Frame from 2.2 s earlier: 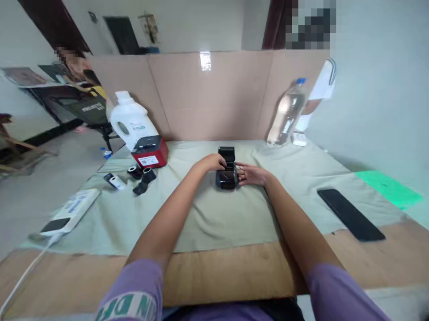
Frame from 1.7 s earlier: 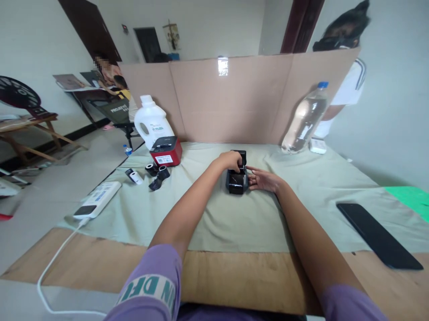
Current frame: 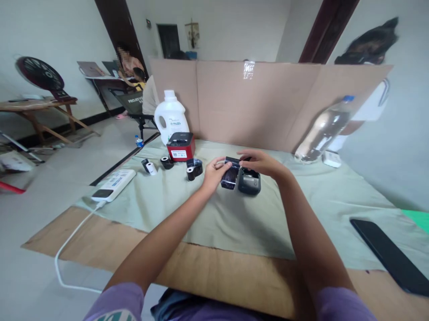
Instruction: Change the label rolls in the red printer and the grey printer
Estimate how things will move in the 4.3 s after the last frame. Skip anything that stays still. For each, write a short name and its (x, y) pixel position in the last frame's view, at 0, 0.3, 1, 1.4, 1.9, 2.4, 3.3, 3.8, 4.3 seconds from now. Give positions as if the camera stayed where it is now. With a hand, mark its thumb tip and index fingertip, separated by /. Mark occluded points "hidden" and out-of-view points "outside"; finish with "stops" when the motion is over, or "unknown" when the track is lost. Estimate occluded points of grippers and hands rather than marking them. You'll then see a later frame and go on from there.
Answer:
grey portable label printer: (249, 181) (249, 181) (250, 181) (251, 180) (250, 182) (263, 173) (298, 167) stops
red label printer with black lid: (181, 147) (181, 147) (181, 147) (181, 147) (181, 147) (181, 147) (181, 147) (181, 145) (228, 139)
black label roll with white core: (232, 164) (251, 169) (250, 174) hidden hidden hidden hidden hidden hidden
left hand: (232, 162)/(226, 158) (248, 173)/(241, 165) (246, 181)/(249, 176) (248, 187)/(251, 176) (247, 189)/(250, 177) (262, 186)/(260, 166) (249, 147)/(247, 135) (171, 143)/(174, 146) (220, 144)/(215, 135)
right hand: (240, 164)/(237, 156) (252, 167)/(249, 166) (255, 165)/(258, 157) (258, 169)/(255, 163) (253, 173)/(253, 167) (271, 162)/(265, 167) (270, 147)/(270, 143) unknown

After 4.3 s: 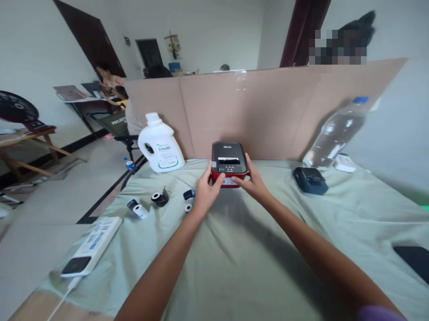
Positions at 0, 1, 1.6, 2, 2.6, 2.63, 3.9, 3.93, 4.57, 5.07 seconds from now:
red label printer with black lid: (229, 164) (251, 190) (252, 189) (252, 189) (252, 190) (253, 190) stops
left hand: (221, 174)/(213, 161) (245, 202)/(236, 185) (245, 204)/(239, 189) stops
right hand: (230, 178)/(242, 152) (251, 207)/(271, 179) (252, 207)/(267, 182) (254, 208)/(264, 185) (254, 207)/(264, 186) (254, 207)/(264, 186) (255, 209)/(270, 181) (255, 209)/(270, 181) (272, 191)/(265, 180) (252, 186)/(247, 189)

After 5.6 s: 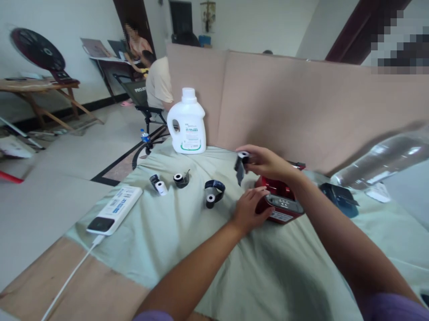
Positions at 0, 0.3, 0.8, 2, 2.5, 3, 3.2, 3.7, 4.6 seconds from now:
red label printer with black lid: (281, 198) (276, 188) (278, 189) (289, 201) (289, 199) (285, 200) (282, 197) stops
black label roll with long curled tail: (211, 200) (211, 200) (210, 199) (278, 193) (285, 197) (288, 194) hidden hidden hidden
black label roll with white core: (243, 160) (198, 169) (195, 177) stops
left hand: (274, 208)/(271, 194) (272, 210)/(269, 199) (268, 208)/(271, 192) (275, 209)/(287, 210) (270, 210)/(289, 206) (273, 218)/(292, 213) (273, 214)/(288, 208) (267, 204)/(270, 191) (267, 204)/(272, 192)
right hand: (245, 167)/(236, 154) (201, 173)/(196, 168) (207, 199)/(203, 194) (282, 187)/(275, 187) (284, 185)/(283, 190) (304, 181)/(298, 176) (295, 193)/(292, 181) stops

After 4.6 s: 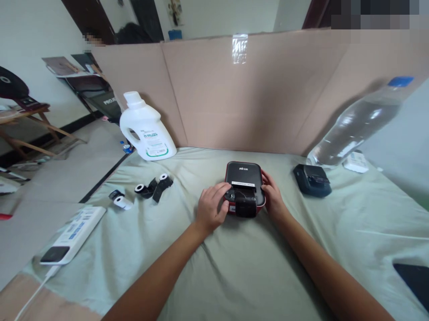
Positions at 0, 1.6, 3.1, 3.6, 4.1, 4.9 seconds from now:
grey portable label printer: (312, 181) (312, 181) (312, 181) (302, 180) (249, 206) (248, 213)
red label printer with black lid: (243, 187) (245, 188) (160, 169) stops
left hand: (226, 201)/(231, 187) (225, 201)/(226, 186) (136, 165)/(135, 162) (226, 192)/(229, 182) (234, 205)/(241, 197) (235, 202)/(239, 195)
right hand: (259, 186)/(259, 171) (251, 212)/(255, 183) (235, 180)/(243, 160) (288, 187)/(316, 172) (238, 221)/(267, 195) (267, 205)/(264, 190)

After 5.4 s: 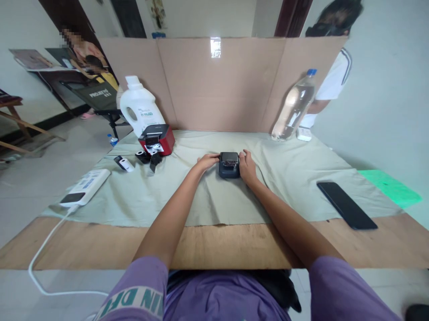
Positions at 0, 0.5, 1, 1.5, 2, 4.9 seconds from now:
black label roll with white core: hidden hidden hidden (230, 159) (230, 158) (173, 158)
left hand: (219, 160)/(222, 156) (220, 160)/(222, 156) (218, 160)/(224, 155) (222, 151)/(223, 149) (229, 155)/(232, 155) (156, 155)/(151, 150)

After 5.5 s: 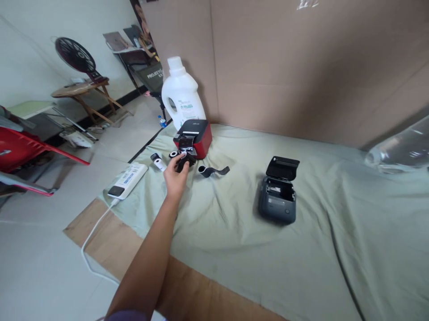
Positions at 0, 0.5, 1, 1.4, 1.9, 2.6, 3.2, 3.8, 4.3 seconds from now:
black label roll with white core: (182, 161) (230, 164) (275, 172) (272, 184) (281, 187) (278, 188) hidden hidden hidden
left hand: (187, 162)/(185, 155) (226, 166)/(221, 160) (277, 172)/(277, 158) (281, 197)/(272, 171) (279, 201)/(275, 177) (285, 213)/(281, 195) (276, 204)/(284, 200) (275, 205)/(282, 202) (270, 221)/(277, 193)

